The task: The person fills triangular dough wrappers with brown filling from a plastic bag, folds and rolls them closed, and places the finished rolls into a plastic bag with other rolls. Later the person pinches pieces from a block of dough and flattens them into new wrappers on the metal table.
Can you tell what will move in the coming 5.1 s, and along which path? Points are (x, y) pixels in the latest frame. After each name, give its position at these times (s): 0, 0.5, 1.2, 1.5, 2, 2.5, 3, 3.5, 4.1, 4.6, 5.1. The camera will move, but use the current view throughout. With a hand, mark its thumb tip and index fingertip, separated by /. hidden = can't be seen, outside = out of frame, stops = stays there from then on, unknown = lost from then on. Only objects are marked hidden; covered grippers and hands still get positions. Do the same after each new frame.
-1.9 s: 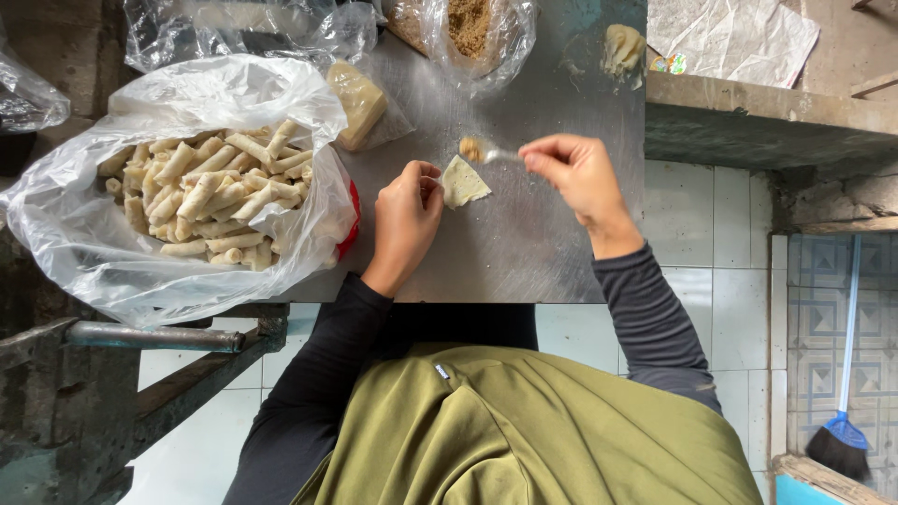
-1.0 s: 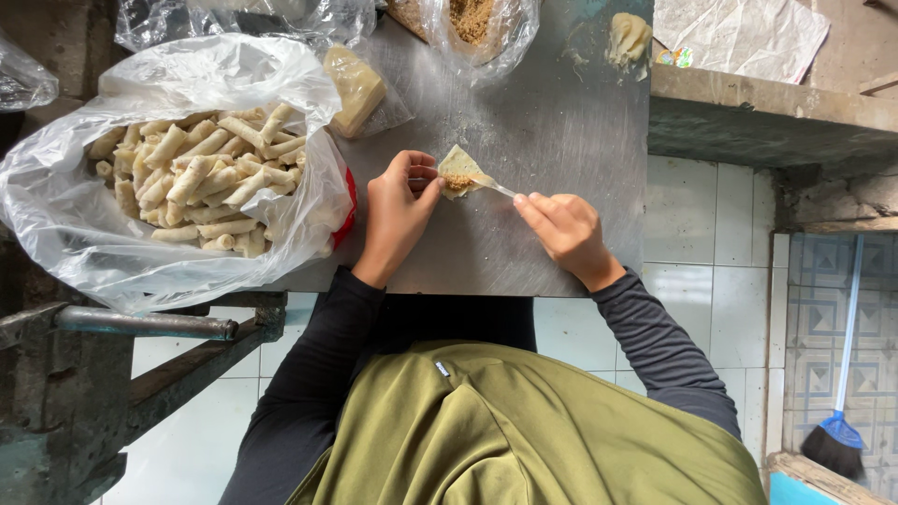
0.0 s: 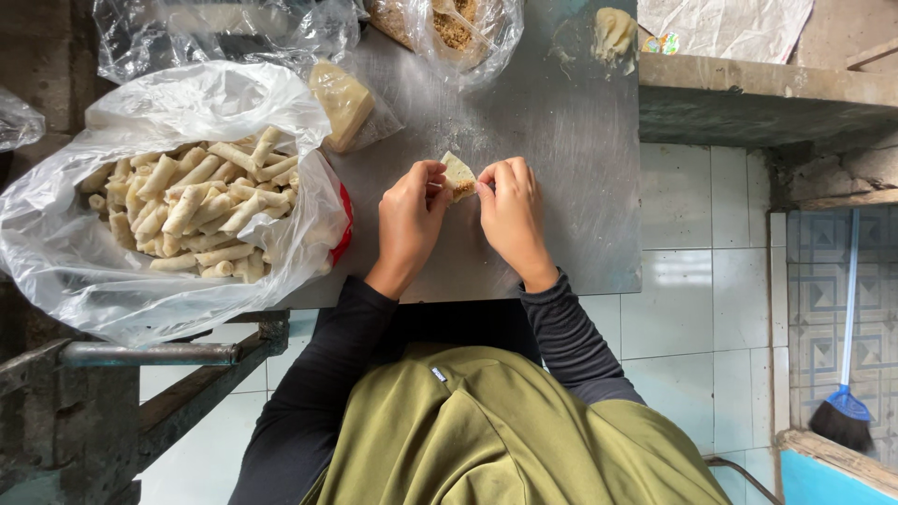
dough wrapper with brown filling: (457, 177) (450, 171) (451, 180) (448, 167) (449, 164) (449, 159) (447, 139) (389, 163) hidden hidden hidden
clear plastic bag of dough wrappers: (229, 34) (229, 34) (229, 34) (229, 34) (229, 34) (229, 34) (229, 34) (229, 34) (229, 34) (439, 48) (514, 185)
thick stack of dough wrappers: hidden hidden hidden hidden hidden hidden hidden hidden hidden (335, 96) (440, 133)
left hand: (449, 187)/(439, 168) (451, 201)/(442, 188) (450, 176)/(439, 171) (443, 189)/(438, 186) (446, 176)/(442, 173) (445, 162)/(437, 156) (436, 120)/(423, 115) (379, 172)/(363, 169) (228, 218)/(167, 188) (398, 185)/(423, 169) (438, 182)/(373, 156)
right hand: (478, 184)/(485, 180) (461, 198)/(455, 182) (459, 174)/(463, 164) (457, 189)/(463, 180) (455, 175)/(463, 167) (454, 163)/(460, 157) (451, 120)/(461, 122) (421, 51)/(427, 59) outside (544, 88)/(543, 104) (569, 278)/(552, 251)

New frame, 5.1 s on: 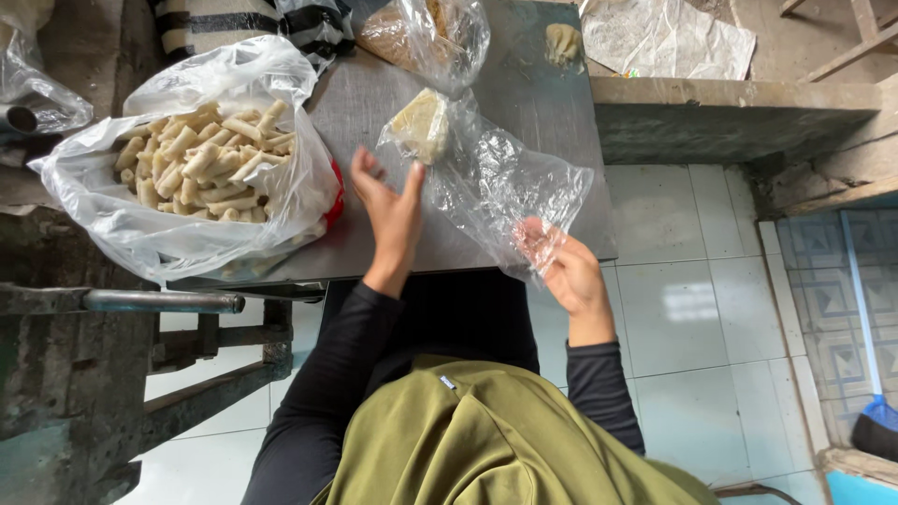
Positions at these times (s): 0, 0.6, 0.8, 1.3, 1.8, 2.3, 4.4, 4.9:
clear plastic bag of dough wrappers: (494, 180) (501, 181) (498, 197) (462, 283) (452, 327) (474, 357) (317, 91) (317, 93)
thick stack of dough wrappers: (420, 123) (426, 139) (436, 155) (431, 290) (418, 341) (430, 363) (507, 326) (480, 140)
left hand: (419, 161)/(362, 144) (427, 137)/(391, 124) (414, 144)/(401, 144) (397, 297)/(407, 287) (413, 359)/(437, 326) (420, 369)/(449, 346) (382, 58)/(335, 23) (469, 152)/(480, 115)
right hand: (548, 246)/(530, 225) (483, 220)/(487, 196) (475, 248)/(471, 223) (455, 307)/(457, 280) (444, 357)/(448, 331) (449, 390)/(450, 363) (529, 327)/(527, 295) (486, 129)/(496, 102)

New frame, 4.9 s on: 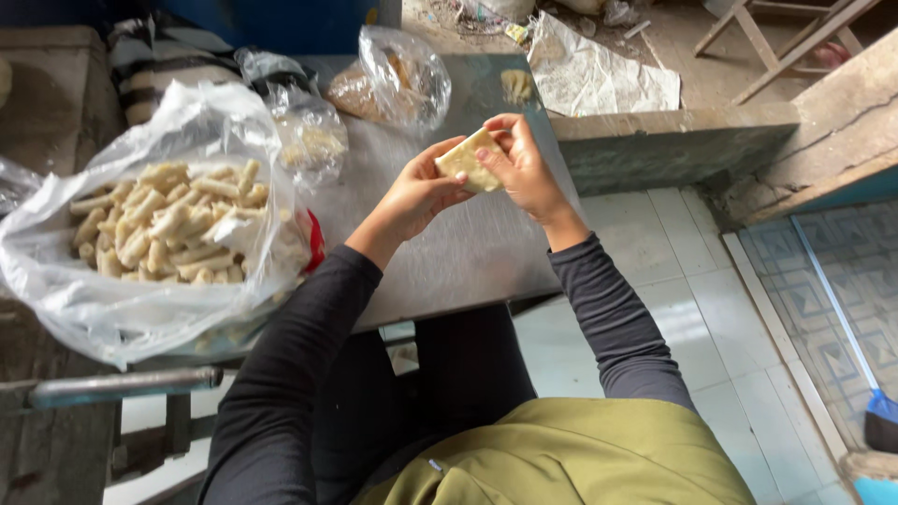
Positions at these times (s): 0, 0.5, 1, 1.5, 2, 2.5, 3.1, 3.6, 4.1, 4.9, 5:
thick stack of dough wrappers: (473, 161) (432, 163) (426, 160) (428, 164) (425, 166) (421, 168) (426, 168) (433, 164) (437, 163) (429, 153) (431, 155)
thin dough wrapper: hidden hidden hidden hidden hidden (430, 162) (495, 114) (484, 109) stops
left hand: (464, 173)/(468, 140) (442, 187)/(431, 159) (442, 173)/(419, 147) (440, 172)/(419, 156) (437, 160)/(414, 147) (421, 158)/(405, 147) (402, 155)/(404, 155) (417, 161)/(412, 151) (412, 157)/(415, 151) (436, 170)/(418, 143) (436, 169)/(420, 144)
right hand: (479, 148)/(485, 122) (459, 173)/(456, 167) (447, 178)/(446, 170) (448, 157)/(445, 160) (445, 151)/(442, 153) (441, 152)/(440, 142) (514, 110)/(507, 106) (490, 126)/(481, 120) (473, 130)/(473, 117) (448, 171)/(448, 154) (451, 160)/(449, 156)

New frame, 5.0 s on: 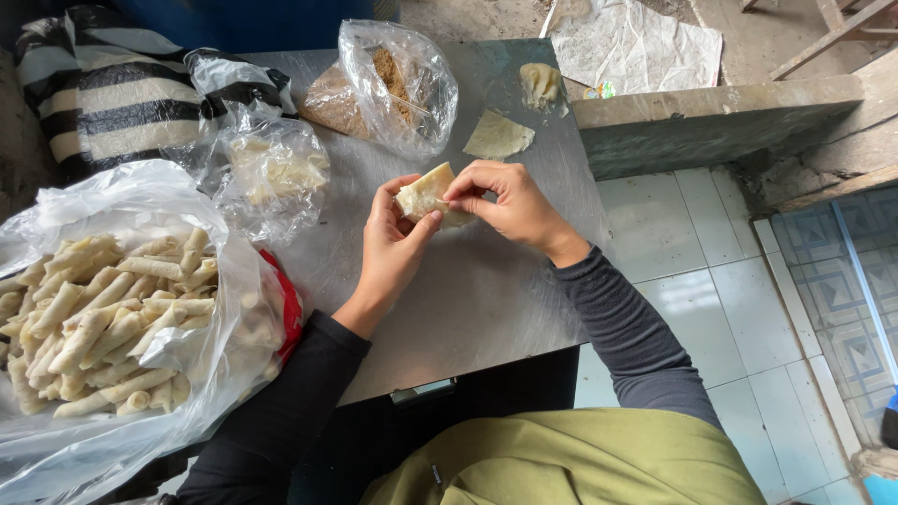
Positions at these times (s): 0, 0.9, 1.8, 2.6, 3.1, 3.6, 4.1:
thin dough wrapper: hidden (455, 189) (491, 133) (489, 135) (498, 134) stops
right hand: (456, 203)/(452, 198) (470, 184)/(458, 175) (510, 127)/(505, 121) (494, 145)/(487, 138) (456, 209)/(451, 199) (456, 188)/(455, 189) (442, 204)/(439, 201)

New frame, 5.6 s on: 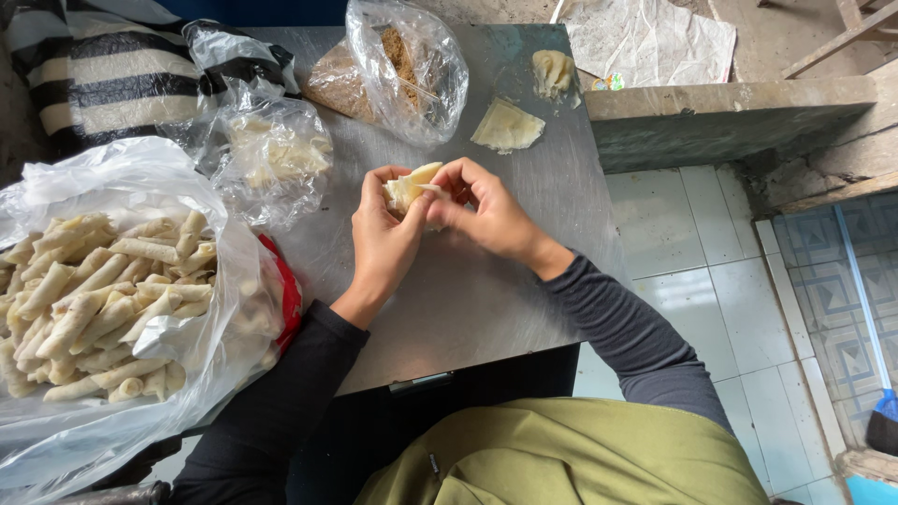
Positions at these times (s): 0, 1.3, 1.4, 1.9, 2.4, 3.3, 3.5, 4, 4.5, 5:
thick stack of dough wrappers: (414, 191) (422, 193) (422, 192) (427, 194) (432, 188) (431, 187) (431, 188) (429, 187) stops
thin dough wrapper: (435, 194) (499, 126) (500, 126) (507, 130) stops
thin dough wrapper: hidden hidden hidden hidden hidden hidden hidden hidden (445, 192) (547, 112)
left hand: (428, 191)/(405, 172) (409, 182)/(400, 177) (409, 182)/(400, 177) (415, 185)/(406, 173) (448, 210)/(427, 167) (456, 212)/(428, 166) (458, 212)/(427, 167) (446, 210)/(423, 164) (432, 196)/(410, 173) (413, 185)/(400, 167)
right hand: (435, 212)/(436, 192) (514, 142)/(504, 135) (514, 142)/(503, 135) (479, 160)/(484, 139) (463, 203)/(458, 196) (464, 203)/(460, 205) (463, 202)/(461, 203) (456, 193)/(456, 192) (448, 193)/(447, 180) (556, 94)/(552, 93)

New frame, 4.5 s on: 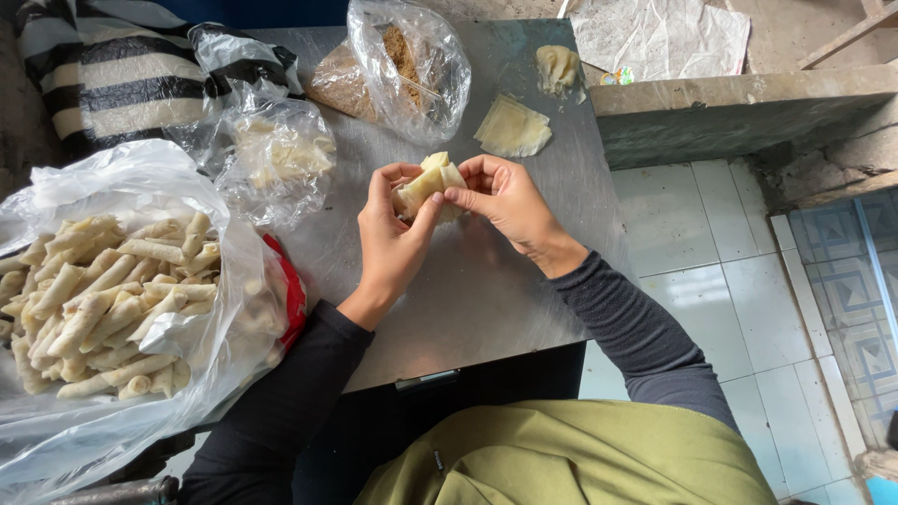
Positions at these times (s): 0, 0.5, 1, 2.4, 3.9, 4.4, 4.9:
thin dough wrapper: (449, 189) (552, 107) (507, 127) stops
thin dough wrapper: hidden hidden hidden (449, 200) (510, 131) (510, 132) (568, 99)
left hand: (436, 194)/(413, 171) (417, 183)/(404, 165) (418, 183)/(402, 165) (454, 203)/(428, 171) (416, 185)/(409, 168) stops
right hand: (452, 191)/(451, 178) (561, 88)/(557, 88) (514, 146)/(507, 140) (459, 196)/(450, 192) (525, 153)/(517, 151) (528, 153)/(514, 152) (584, 92)/(587, 84)

